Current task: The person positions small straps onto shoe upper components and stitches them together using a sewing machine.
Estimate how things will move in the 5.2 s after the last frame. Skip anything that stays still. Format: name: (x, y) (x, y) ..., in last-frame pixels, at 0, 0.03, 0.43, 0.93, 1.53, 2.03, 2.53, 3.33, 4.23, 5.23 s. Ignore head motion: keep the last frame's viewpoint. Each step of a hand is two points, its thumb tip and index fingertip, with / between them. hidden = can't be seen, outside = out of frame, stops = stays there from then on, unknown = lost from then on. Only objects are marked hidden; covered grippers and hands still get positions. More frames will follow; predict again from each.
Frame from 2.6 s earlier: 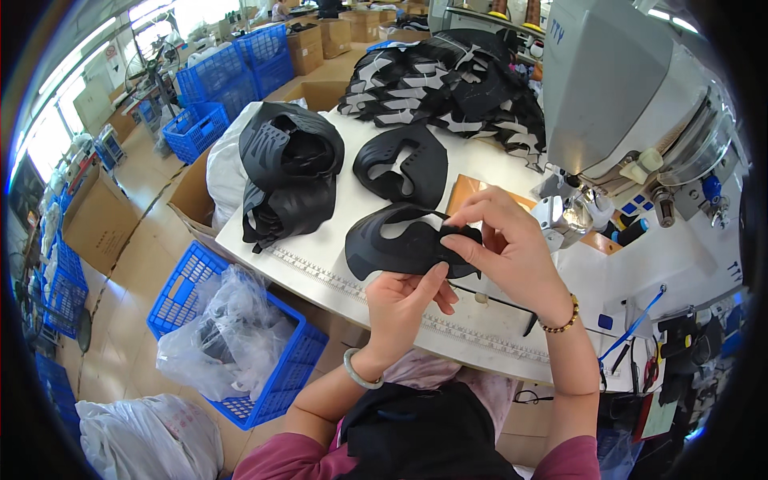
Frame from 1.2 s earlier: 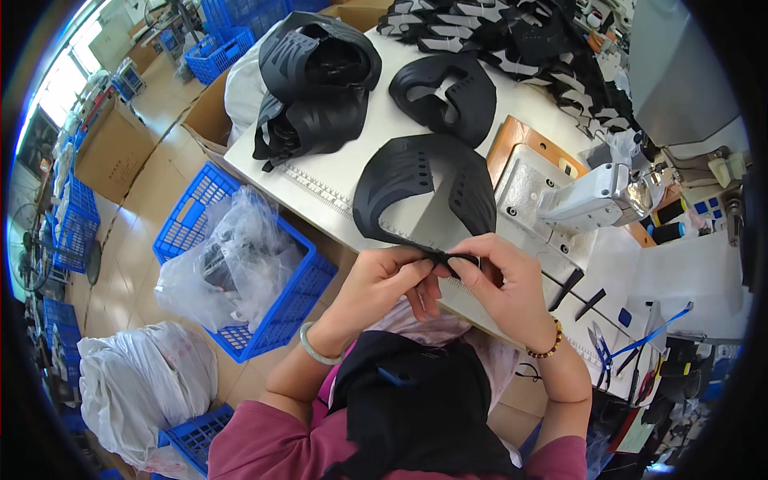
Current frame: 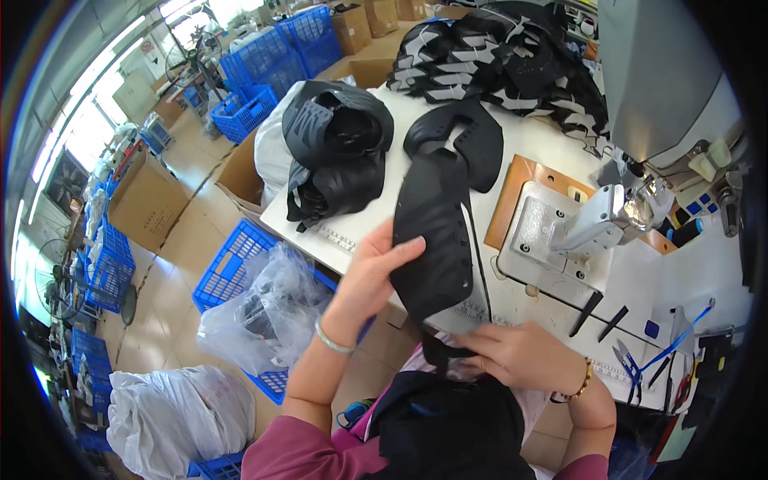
black shoe upper: (432, 234) (428, 231) (333, 122) stops
black shoe upper: (460, 139) (460, 139) (460, 139) (458, 136) (453, 92) (552, 216) (581, 236) (581, 223) stops
left hand: (411, 235)/(417, 210) (416, 229)/(414, 194) (288, 133)/(277, 135) (474, 162)/(450, 144) (501, 148)/(494, 142) (549, 228)/(529, 232) (594, 177)/(592, 190) (543, 255)/(566, 248) (585, 315)/(573, 318) (572, 312)/(561, 317)
right hand: (474, 358)/(465, 336) (473, 354)/(465, 327) (508, 333)/(501, 317) (514, 309)/(507, 301) (528, 296)/(527, 276) (556, 294)/(541, 292) (615, 240)/(599, 247) (580, 320)/(589, 324) (585, 326)/(580, 325) (579, 331)/(590, 324)

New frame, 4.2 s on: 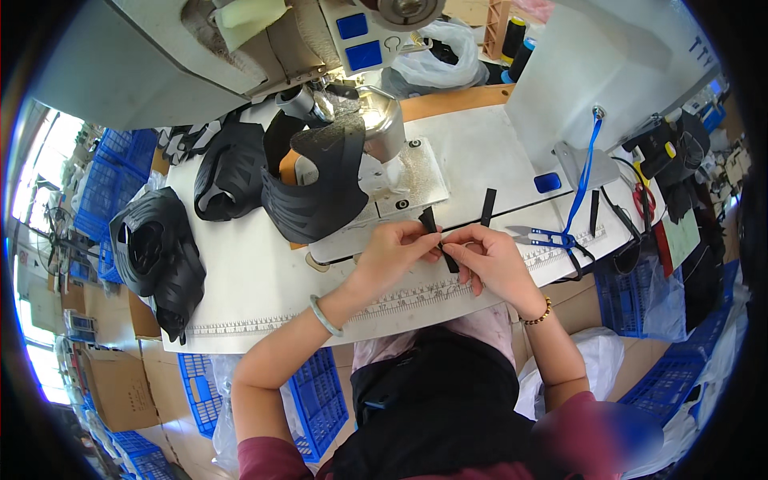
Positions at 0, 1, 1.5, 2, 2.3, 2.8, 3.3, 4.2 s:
small black strap: (439, 240) (445, 246) (441, 243) (445, 256) (446, 251) (434, 242) (417, 242) (402, 250)
small black strap: (437, 238) (427, 251) (411, 256) (407, 261) stops
left hand: (441, 238)/(437, 245) (427, 244)/(424, 253) (415, 249)/(405, 256) (427, 265)/(445, 246) (440, 267)/(448, 245) (421, 254)/(428, 235) (402, 247)/(402, 237) (381, 262)/(384, 260)
right hand: (450, 249)/(448, 248) (448, 258)/(456, 242) (455, 254)/(451, 250) (458, 266)/(455, 259) (456, 263)/(460, 250) (442, 252)/(448, 238) (431, 257)/(434, 225) (420, 263)/(416, 226)

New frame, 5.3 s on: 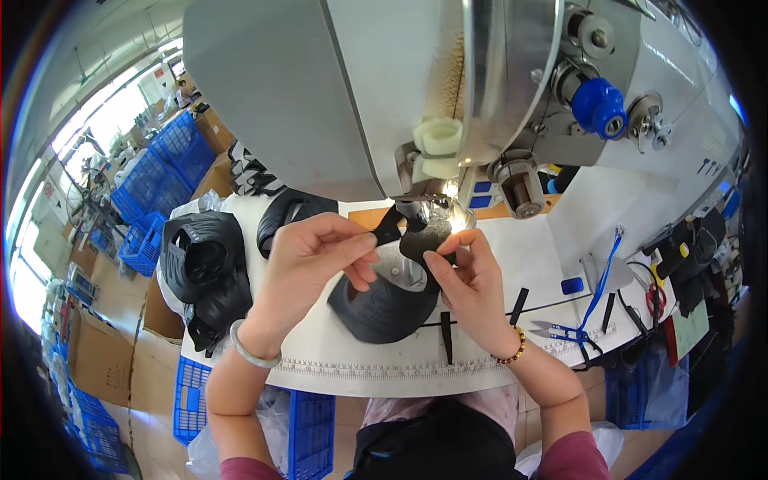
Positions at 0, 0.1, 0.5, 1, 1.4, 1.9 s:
left hand: (361, 234)/(367, 237) (390, 236)/(391, 240) (413, 230)/(406, 243) (416, 229)/(406, 240) (419, 230)/(416, 235) (413, 225)/(409, 235)
right hand: (433, 257)/(446, 255) (432, 259)/(445, 255) (434, 270)/(450, 261) (434, 275)/(439, 234) stops

